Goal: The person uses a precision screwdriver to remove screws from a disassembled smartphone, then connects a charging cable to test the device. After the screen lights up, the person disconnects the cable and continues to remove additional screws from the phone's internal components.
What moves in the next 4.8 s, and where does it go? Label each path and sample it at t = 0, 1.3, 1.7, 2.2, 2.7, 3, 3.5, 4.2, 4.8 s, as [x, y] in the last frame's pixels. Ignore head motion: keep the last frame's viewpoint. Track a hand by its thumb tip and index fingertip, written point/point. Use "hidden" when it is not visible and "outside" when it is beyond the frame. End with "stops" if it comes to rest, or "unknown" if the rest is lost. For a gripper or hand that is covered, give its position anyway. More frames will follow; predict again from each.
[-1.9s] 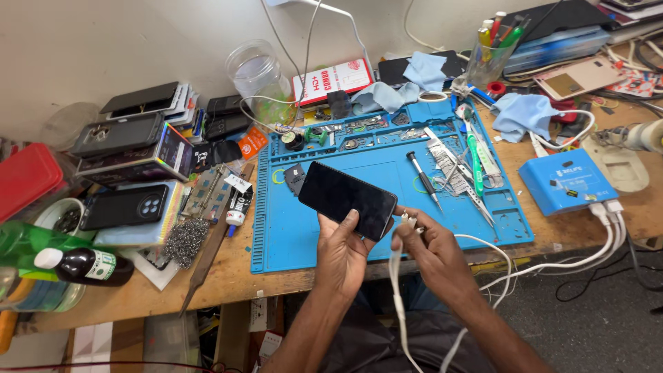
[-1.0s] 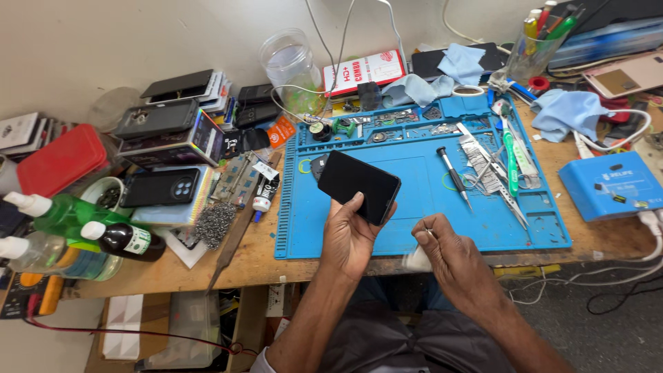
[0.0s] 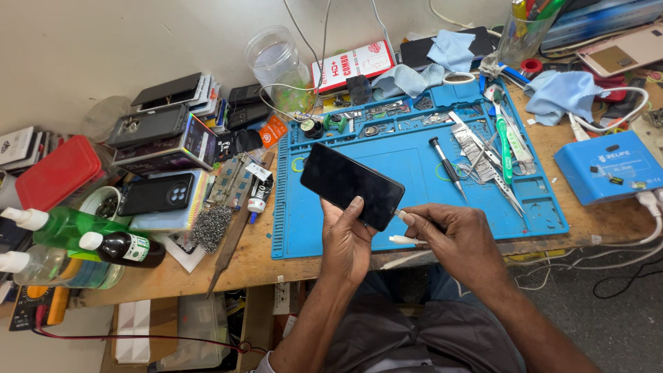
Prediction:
black smartphone with open back: [352, 186] [413, 215] [450, 244] [456, 310] [418, 371] [425, 308] [383, 306] [392, 268] [391, 260]
white multi-head charging cable: [423, 253] [441, 305] [456, 320] [468, 352] outside outside outside outside [421, 350]
left hand: [359, 201]/[334, 174] [392, 196]/[398, 180] [436, 228]/[443, 209] [447, 320]/[444, 294] outside/[394, 370] [395, 313]/[391, 284] [364, 316]/[364, 301] [393, 311]/[396, 300] [386, 309]/[388, 285]
right hand: [407, 219]/[404, 215] [433, 249]/[432, 233] [468, 259]/[474, 226] [475, 316]/[480, 302] [446, 366]/[457, 352] [438, 299]/[439, 278] [410, 328]/[408, 299] [424, 319]/[417, 282] [421, 299]/[414, 277]

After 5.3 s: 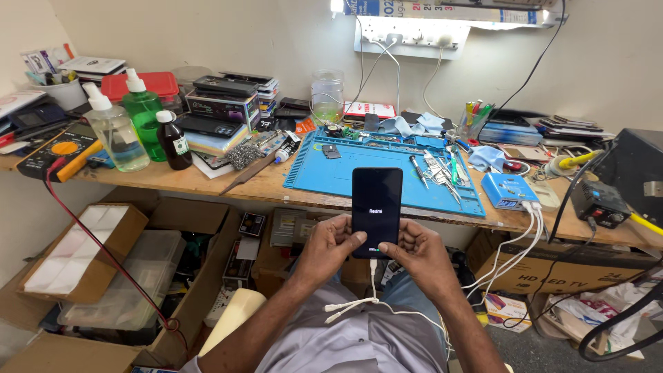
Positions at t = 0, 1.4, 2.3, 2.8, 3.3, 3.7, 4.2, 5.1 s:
black smartphone with open back: [376, 212] [366, 202] [385, 200] [379, 202] [372, 203] [373, 204] [377, 202] [385, 200]
left hand: [364, 235]/[369, 228] [355, 239]/[358, 235] [367, 237]/[371, 226] [362, 241]/[366, 229] [357, 240]/[359, 232] [359, 241]/[362, 231] [362, 240]/[364, 230] [368, 237]/[366, 210]
right hand: [379, 247]/[379, 228] [379, 242]/[380, 221] [391, 239]/[390, 221] [387, 243]/[388, 225] [381, 242]/[382, 227] [382, 241]/[382, 227] [383, 240]/[385, 226] [390, 236]/[389, 222]

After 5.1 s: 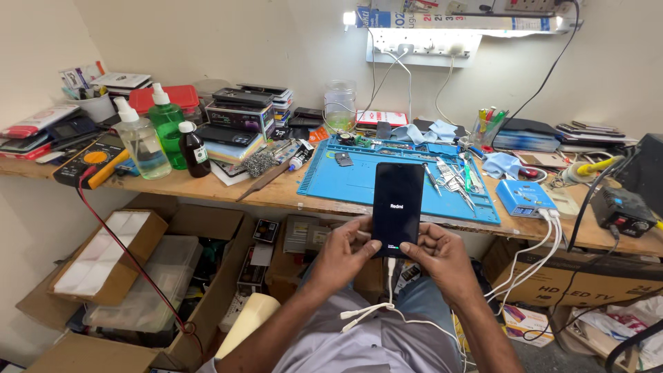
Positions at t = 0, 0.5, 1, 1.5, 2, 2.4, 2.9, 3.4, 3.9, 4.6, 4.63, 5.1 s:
black smartphone with open back: [397, 208] [380, 218] [417, 209] [373, 173] [356, 173] [367, 192] [370, 202] stops
white multi-head charging cable: [386, 306] [425, 291] [444, 271] [435, 225] [465, 199] [455, 189] [446, 175] stops
small black motherboard cover plate: [343, 159] [343, 159] [343, 159] [343, 159] [343, 159] [343, 159] [343, 159] [343, 159] [344, 171] [361, 171] [360, 173] [354, 185]
left hand: [380, 245]/[378, 218] [372, 219]/[382, 214] [391, 180]/[398, 178] [349, 156]/[352, 153] [336, 169]/[325, 158] [347, 185]/[339, 182] [328, 193]/[336, 201] [344, 200]/[340, 193] [345, 187]/[341, 164] [355, 168]/[356, 155] [352, 171]/[353, 158] [344, 201]/[348, 179]
right hand: [402, 245]/[401, 230] [399, 244]/[406, 227] [435, 222]/[425, 216] [422, 254]/[410, 231] [478, 219]/[480, 203] [473, 204]/[475, 192] [390, 224]/[386, 187] [397, 220]/[392, 185] [402, 214]/[402, 179] [369, 178]/[366, 171] [369, 180]/[366, 173] [363, 190]/[362, 185]

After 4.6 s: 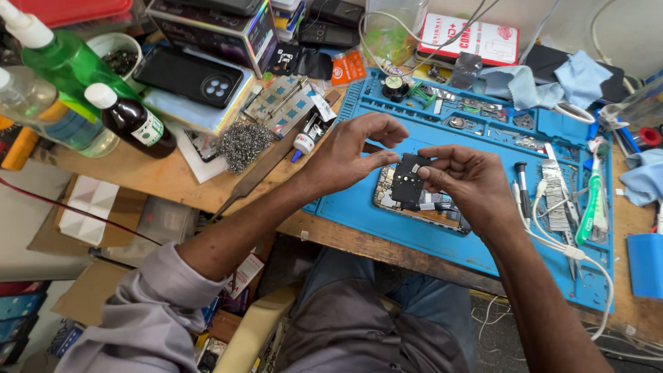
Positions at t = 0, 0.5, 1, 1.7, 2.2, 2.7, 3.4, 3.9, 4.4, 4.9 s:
small black motherboard cover plate: [410, 178] [396, 185] [394, 186] stops
black and silver precision screwdriver: [523, 191] [523, 191] [523, 191] [523, 191] [523, 191] [565, 173] [621, 148] [445, 201] [439, 204] [431, 206]
left hand: [398, 161]/[404, 136] [376, 197]/[388, 163] [378, 204]/[393, 154] [376, 208]/[387, 166] [375, 208]/[386, 176] [378, 212]/[394, 182] [388, 210]/[395, 186] stops
right hand: [421, 173]/[419, 154] [409, 179]/[409, 165] [406, 181]/[406, 167] [400, 187]/[404, 169] [417, 204]/[417, 173] [506, 187]/[509, 165] [655, 136]/[615, 140] [426, 211]/[472, 178] [422, 214]/[460, 187] [418, 214]/[448, 189]

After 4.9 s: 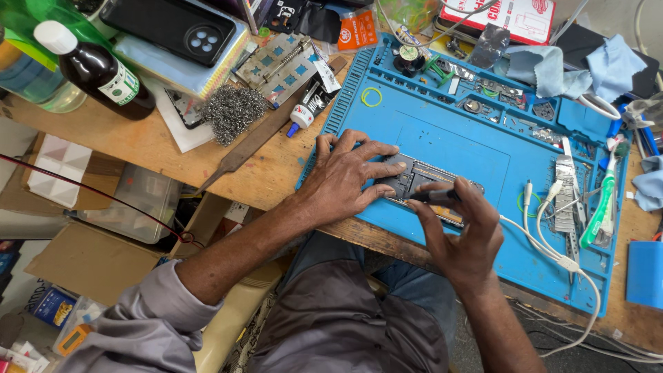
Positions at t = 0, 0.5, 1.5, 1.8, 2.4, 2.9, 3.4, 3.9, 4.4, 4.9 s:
black and silver precision screwdriver: [437, 196] [430, 180] [429, 182] [427, 181] [488, 118] [454, 119] [470, 121] [476, 122] [478, 125] [479, 127]
left hand: [389, 196]/[400, 171] [389, 194]/[400, 170] [389, 195]/[401, 168] [390, 194]/[400, 168] [389, 192]/[392, 156] [388, 201]/[401, 168] [384, 201]/[402, 167] [384, 204]/[401, 168] [376, 208]/[397, 168] [377, 210]/[398, 169]
right hand: [422, 203]/[460, 180] [419, 192]/[427, 158] [417, 189]/[431, 147] [413, 194]/[422, 151] [474, 119]/[528, 75] [441, 122]/[480, 78] [453, 124]/[503, 81] [457, 123]/[511, 85] [456, 127]/[511, 88] [457, 130]/[511, 92]

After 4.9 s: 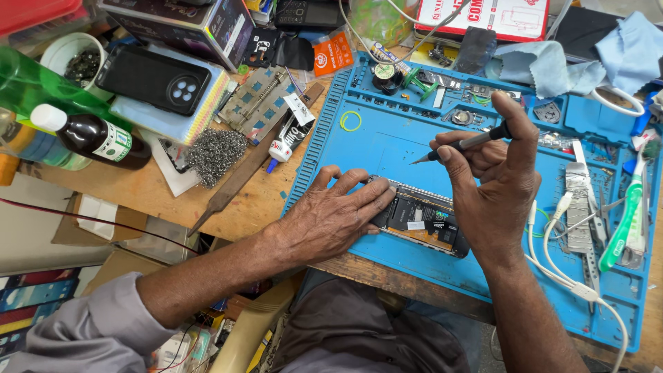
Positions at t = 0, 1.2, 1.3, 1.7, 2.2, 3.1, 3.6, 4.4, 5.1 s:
black and silver precision screwdriver: [464, 144] [470, 166] [445, 174] [424, 177] [421, 167] [416, 156] [416, 162] [544, 291] [491, 143]
left hand: [372, 232]/[390, 189] [371, 233]/[390, 166] [373, 233]/[395, 170] [385, 193]/[388, 173] [383, 187]/[391, 172] [376, 224]/[393, 192] [375, 226]/[392, 194] [361, 231]/[386, 197] [384, 238]/[391, 191]
right hand: [443, 147]/[492, 106] [456, 178]/[449, 154] [432, 191]/[435, 178] [404, 195]/[421, 184] [404, 188]/[419, 177] [410, 179]/[413, 166] [406, 177]/[412, 160] [621, 290]/[545, 261] [472, 149]/[490, 127]

